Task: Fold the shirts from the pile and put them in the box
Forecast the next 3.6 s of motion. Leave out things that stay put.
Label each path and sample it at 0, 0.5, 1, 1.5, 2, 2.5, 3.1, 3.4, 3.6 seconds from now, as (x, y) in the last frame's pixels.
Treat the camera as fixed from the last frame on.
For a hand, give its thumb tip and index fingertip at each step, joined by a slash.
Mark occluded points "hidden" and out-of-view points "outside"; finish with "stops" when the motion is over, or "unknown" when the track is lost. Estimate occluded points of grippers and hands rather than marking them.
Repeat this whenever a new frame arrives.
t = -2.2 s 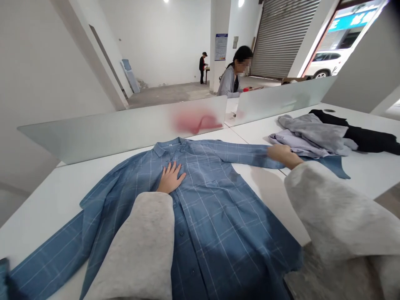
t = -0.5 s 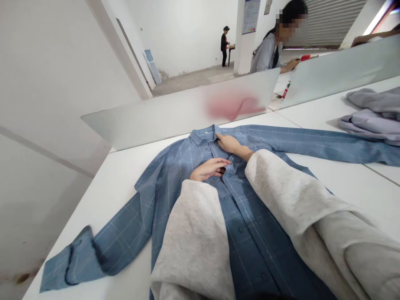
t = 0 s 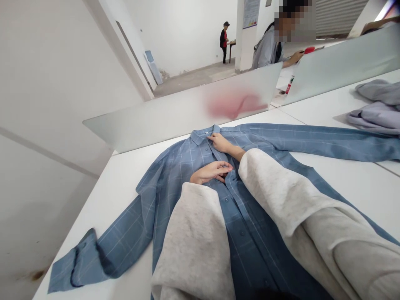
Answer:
left hand: (235, 170)/(233, 170) (231, 166)/(229, 164) (223, 156)/(222, 155) (224, 161)/(222, 152) (221, 161)/(221, 152) (222, 159)/(221, 152) (210, 153)/(211, 149) (219, 158)/(214, 160) (217, 158)/(214, 161)
right hand: (214, 140)/(207, 136) (293, 193)/(277, 187) outside outside unknown

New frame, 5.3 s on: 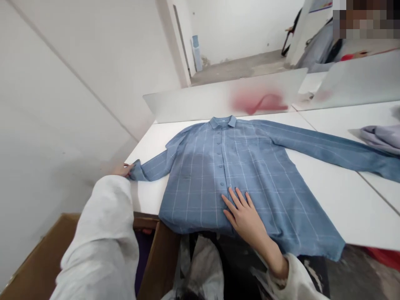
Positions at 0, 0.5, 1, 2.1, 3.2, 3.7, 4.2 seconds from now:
left hand: (140, 161)/(133, 167) (142, 168)/(136, 173) (126, 161)/(121, 159) (211, 200)/(215, 201) (183, 160)/(185, 154) stops
right hand: (225, 210)/(221, 196) (226, 211)/(223, 197) (227, 212)/(223, 198) (232, 206)/(240, 185) (355, 184)/(353, 173) outside unknown

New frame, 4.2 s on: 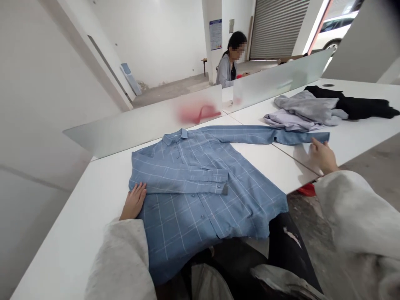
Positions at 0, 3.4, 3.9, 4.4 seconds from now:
left hand: (144, 190)/(146, 184) (162, 198)/(163, 186) (146, 193)/(149, 196) (144, 196)/(151, 191)

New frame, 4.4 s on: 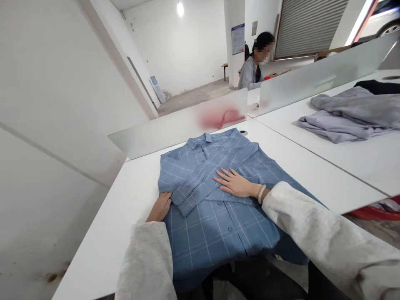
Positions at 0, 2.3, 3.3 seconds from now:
left hand: (169, 197)/(175, 193) (175, 180)/(169, 188) (178, 161)/(174, 158)

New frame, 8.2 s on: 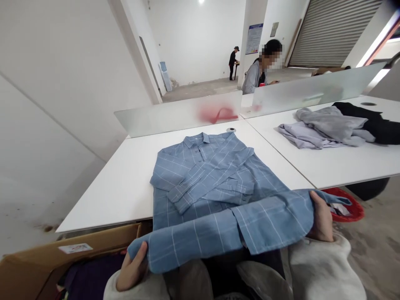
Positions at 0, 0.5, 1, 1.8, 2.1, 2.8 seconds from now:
blue checked button-up shirt: (216, 189) (209, 173) (202, 163) stops

